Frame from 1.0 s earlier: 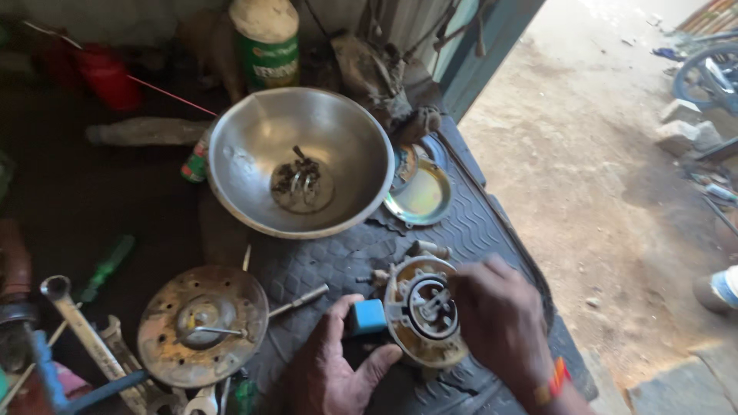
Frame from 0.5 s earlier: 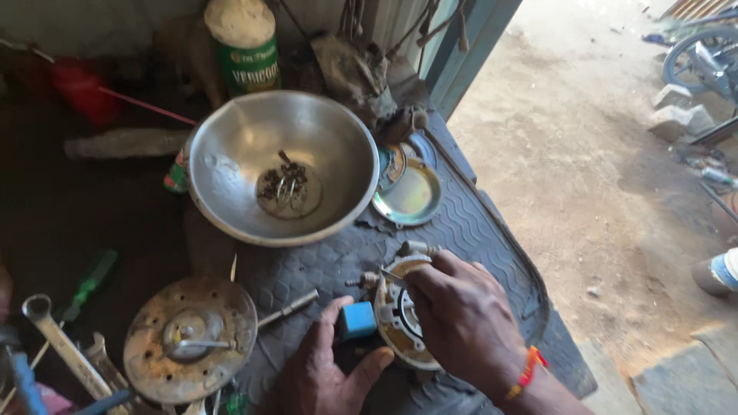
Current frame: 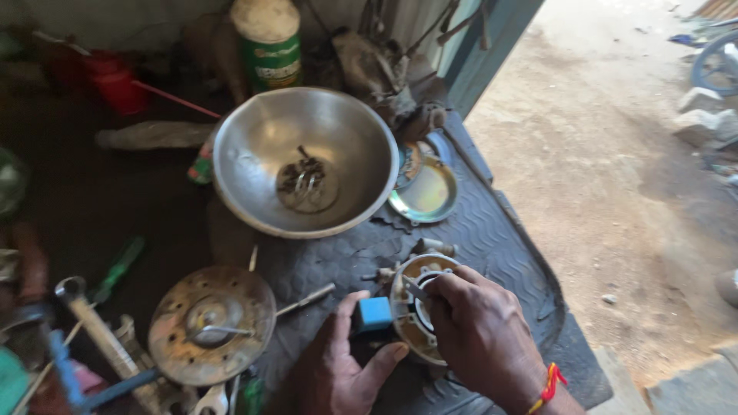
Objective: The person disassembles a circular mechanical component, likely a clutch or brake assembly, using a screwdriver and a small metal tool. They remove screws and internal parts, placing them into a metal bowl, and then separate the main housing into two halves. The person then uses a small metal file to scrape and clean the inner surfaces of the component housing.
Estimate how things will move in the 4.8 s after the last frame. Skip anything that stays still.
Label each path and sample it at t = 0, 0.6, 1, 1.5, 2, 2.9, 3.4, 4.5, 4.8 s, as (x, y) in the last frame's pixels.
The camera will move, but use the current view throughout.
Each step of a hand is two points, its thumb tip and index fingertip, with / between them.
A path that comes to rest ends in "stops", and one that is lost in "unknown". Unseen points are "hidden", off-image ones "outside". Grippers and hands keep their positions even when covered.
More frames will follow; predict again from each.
yellow and silver hacksaw blade scraper: (253, 259) (253, 259) (253, 259) (253, 259) (321, 301) (428, 365) (495, 285) (482, 243) (458, 218)
short flat grey metal blade: (412, 284) (339, 286) (285, 288) (291, 278) stops
left hand: (401, 354)/(360, 295) outside/(248, 414) outside (234, 265)/(206, 271) (243, 253)/(221, 254) (319, 330)/(343, 338) (440, 368)/(331, 311) (429, 351)/(326, 300) (430, 348)/(326, 298)
right hand: (427, 307)/(427, 302) (310, 301)/(299, 292) (320, 286)/(313, 272) (405, 336)/(405, 313) (458, 341)/(459, 324) outside/(420, 361) (478, 311)/(474, 298) (450, 269)/(448, 263) (441, 259)/(434, 253)

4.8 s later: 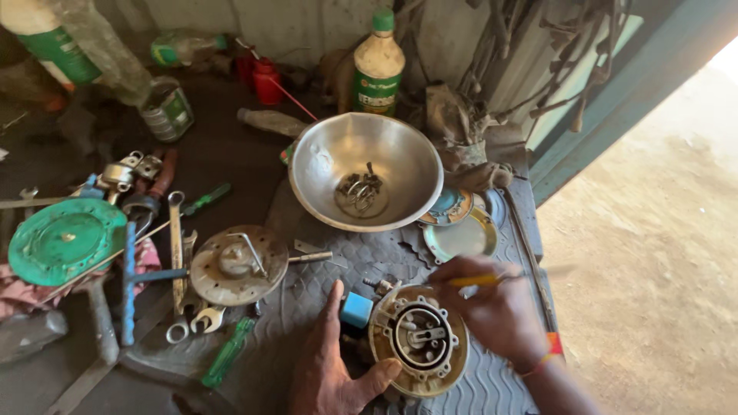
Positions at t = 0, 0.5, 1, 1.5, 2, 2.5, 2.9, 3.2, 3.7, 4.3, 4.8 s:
yellow and silver hacksaw blade scraper: (487, 279) (458, 242) (460, 260) (450, 249) (445, 272) (476, 259) (539, 318) (530, 381) (550, 368) (512, 407) (506, 396)
left hand: (396, 368)/(333, 285) (394, 363)/(335, 282) (394, 364)/(334, 283) (388, 359)/(332, 279) (376, 361)/(323, 281) (395, 365)/(335, 284) (396, 369)/(339, 284) (391, 368)/(339, 283) (401, 394)/(336, 283) (404, 395)/(337, 284) (405, 403)/(341, 289)
right hand: (436, 291)/(432, 284) (422, 274)/(425, 272) (410, 279)/(413, 277) (411, 276)/(413, 277) (416, 287)/(420, 284) (433, 283)/(437, 280) (474, 317)/(474, 313) (475, 343)/(479, 341) (483, 359)/(484, 356) (473, 366)/(476, 358) (440, 364)/(444, 358)

